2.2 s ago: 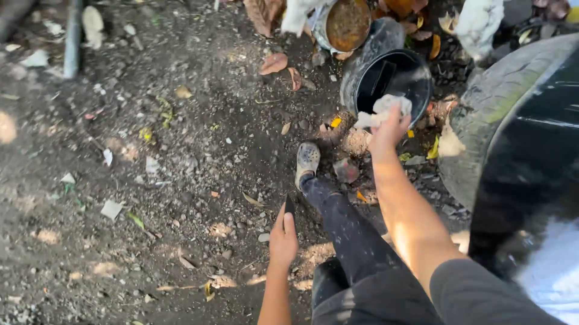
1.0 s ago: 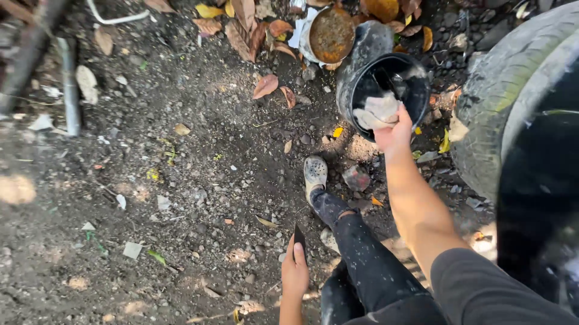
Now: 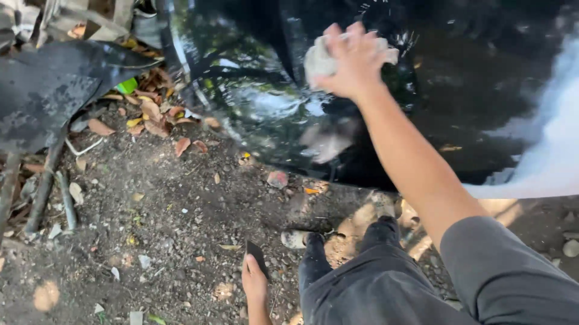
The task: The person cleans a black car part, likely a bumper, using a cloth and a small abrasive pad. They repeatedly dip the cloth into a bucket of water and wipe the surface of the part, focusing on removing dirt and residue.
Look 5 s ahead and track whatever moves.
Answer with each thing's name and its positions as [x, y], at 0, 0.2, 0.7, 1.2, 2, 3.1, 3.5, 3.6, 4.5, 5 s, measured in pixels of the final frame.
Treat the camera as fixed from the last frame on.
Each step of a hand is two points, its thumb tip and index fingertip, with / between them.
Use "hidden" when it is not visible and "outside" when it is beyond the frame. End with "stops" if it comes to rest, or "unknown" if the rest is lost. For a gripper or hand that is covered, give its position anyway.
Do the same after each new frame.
light grey cloth: [333, 56] [348, 71] [511, 30] [371, 119] [378, 106] [386, 79] [381, 91] [384, 99] [376, 93] [380, 95]
small dark abrasive pad: [258, 258] [283, 208] hidden hidden hidden hidden [333, 154] [327, 156] [316, 172] [347, 176]
left hand: [250, 255]/[250, 250] [291, 213]/[285, 202] [375, 161]/[354, 157] [403, 134]/[374, 130] [358, 133]/[333, 135] [348, 133]/[322, 131] [354, 152]/[326, 155] [340, 148]/[313, 154] [335, 166]/[311, 176] [364, 172]/[337, 177]
right hand: [316, 82]/[328, 33] [347, 93]/[350, 68] [507, 53]/[518, 34] [395, 115]/[385, 106] [393, 110]/[391, 100] [402, 86]/[396, 72] [396, 100]/[389, 91] [396, 105]/[389, 97] [397, 101]/[388, 92] [396, 100]/[386, 91]

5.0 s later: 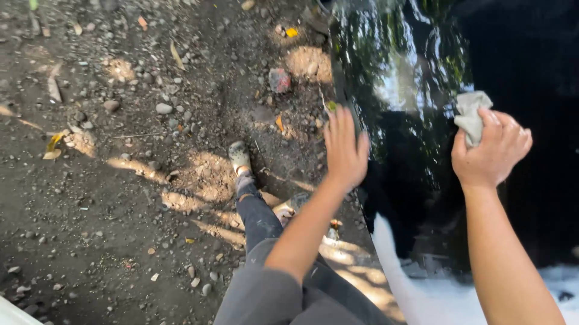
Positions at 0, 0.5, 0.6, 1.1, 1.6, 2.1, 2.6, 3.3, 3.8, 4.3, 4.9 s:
light grey cloth: [471, 115] [469, 123] [469, 116] [470, 124] [468, 118] [471, 110] [469, 115] [471, 117] [472, 117] [464, 118] [464, 132]
small dark abrasive pad: [353, 125] [360, 164] [357, 140] [343, 107] [339, 97] [360, 94] [359, 125] [357, 117] [355, 56] [353, 32] [348, 103]
left hand: [365, 140]/[346, 114] [372, 167]/[355, 142] [370, 151]/[352, 126] [357, 118]/[338, 99] [356, 115]/[336, 92] [379, 128]/[357, 100] [372, 145]/[354, 116] [369, 136]/[352, 108] [375, 86]/[353, 55] [371, 55]/[349, 26] [359, 110]/[344, 80]
right hand: [468, 136]/[481, 119] [466, 140]/[478, 125] [466, 141]/[478, 126] [466, 143]/[478, 128] [466, 144]/[477, 130] [468, 137]/[480, 122] [465, 136]/[478, 120] [468, 137]/[480, 122] [468, 139]/[480, 124] [459, 133]/[474, 121] [459, 140]/[473, 129]

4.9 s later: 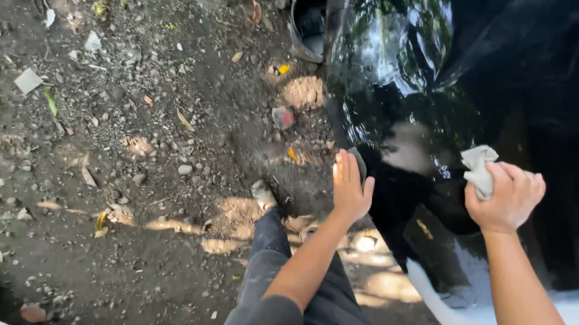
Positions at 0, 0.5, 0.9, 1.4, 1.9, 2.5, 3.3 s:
light grey cloth: [479, 168] [483, 160] [385, 78] [448, 65] [443, 61] [444, 60] [457, 62]
small dark abrasive pad: [356, 165] [358, 147] [380, 135] [350, 102] [348, 65] [375, 101] [417, 96]
left hand: [368, 167]/[346, 142] [370, 151]/[342, 124] [384, 146]/[374, 113] [362, 119]/[350, 85] [367, 85]/[345, 57] [390, 126]/[374, 94] [352, 138]/[350, 93]
right hand: [475, 175]/[487, 166] [454, 174]/[476, 161] [389, 83]/[396, 77] [455, 67]/[469, 53] [447, 66]/[463, 49] [448, 61]/[466, 44] [457, 62]/[478, 49]

